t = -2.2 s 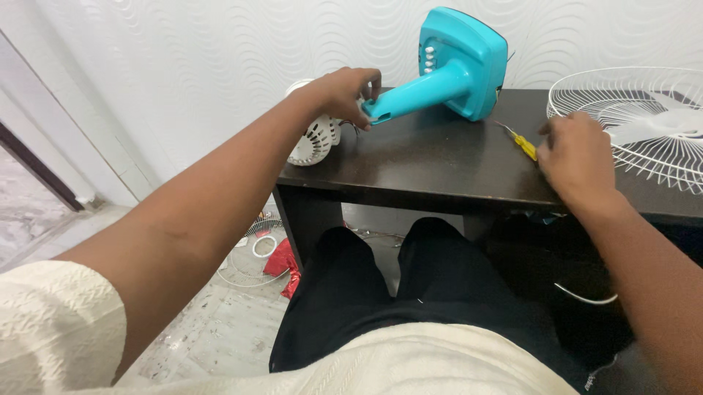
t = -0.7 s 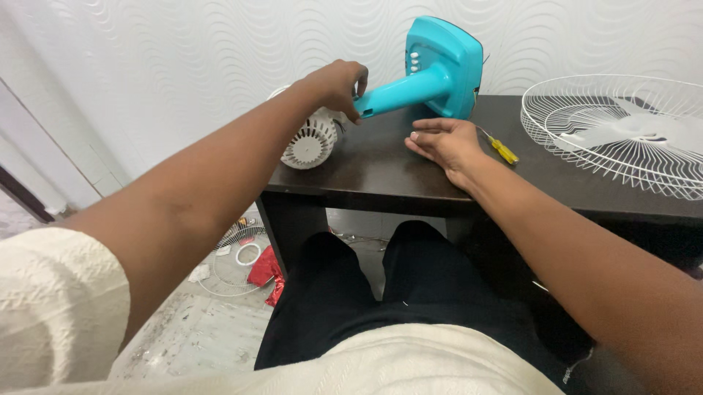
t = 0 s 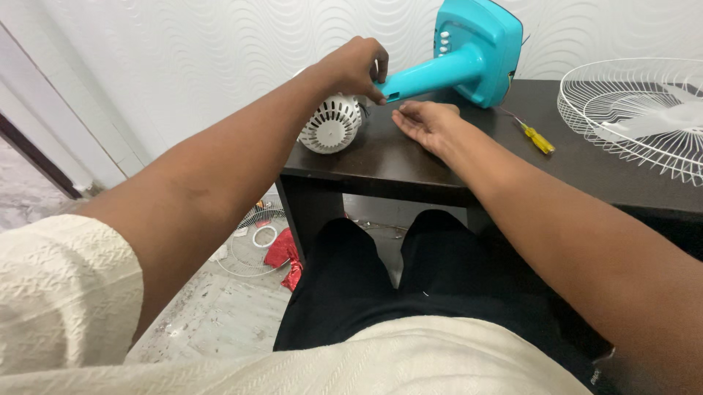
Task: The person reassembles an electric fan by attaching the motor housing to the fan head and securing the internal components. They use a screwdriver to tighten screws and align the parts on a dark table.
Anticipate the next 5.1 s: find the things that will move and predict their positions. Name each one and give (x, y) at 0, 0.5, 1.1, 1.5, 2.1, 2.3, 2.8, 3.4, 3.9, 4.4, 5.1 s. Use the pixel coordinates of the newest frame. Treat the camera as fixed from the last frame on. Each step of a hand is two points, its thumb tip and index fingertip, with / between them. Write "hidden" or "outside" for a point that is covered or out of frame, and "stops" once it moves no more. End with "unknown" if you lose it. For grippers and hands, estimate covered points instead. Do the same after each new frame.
teal fan stand with white motor housing: (426, 77) (416, 57) (407, 46) stops
left hand: (380, 105)/(376, 81) (375, 76)/(366, 65) (372, 56)/(362, 53) (373, 52)/(363, 50) stops
right hand: (405, 106)/(404, 106) (394, 93)/(396, 91) (384, 82)/(386, 81) (380, 76)/(379, 72) (378, 73)/(377, 76) (374, 71)/(375, 73) (376, 70)/(373, 78) (380, 69)/(379, 76) (379, 68)/(370, 81) (386, 72)/(380, 81) (384, 68)/(374, 83)

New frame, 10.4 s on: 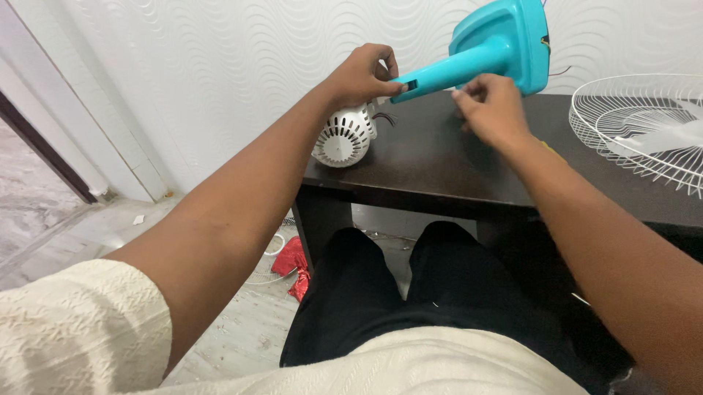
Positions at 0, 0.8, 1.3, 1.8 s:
teal fan stand with white motor housing: (436, 76) (443, 102) stops
yellow screwdriver: (546, 147) (486, 110) (426, 67) (420, 66)
left hand: (401, 89)/(390, 78) (398, 127)/(402, 77) (398, 129)/(397, 102) (401, 130)/(399, 101)
right hand: (455, 94)/(462, 100) (504, 117)/(511, 103) (436, 50)/(436, 37) (423, 50)/(421, 35)

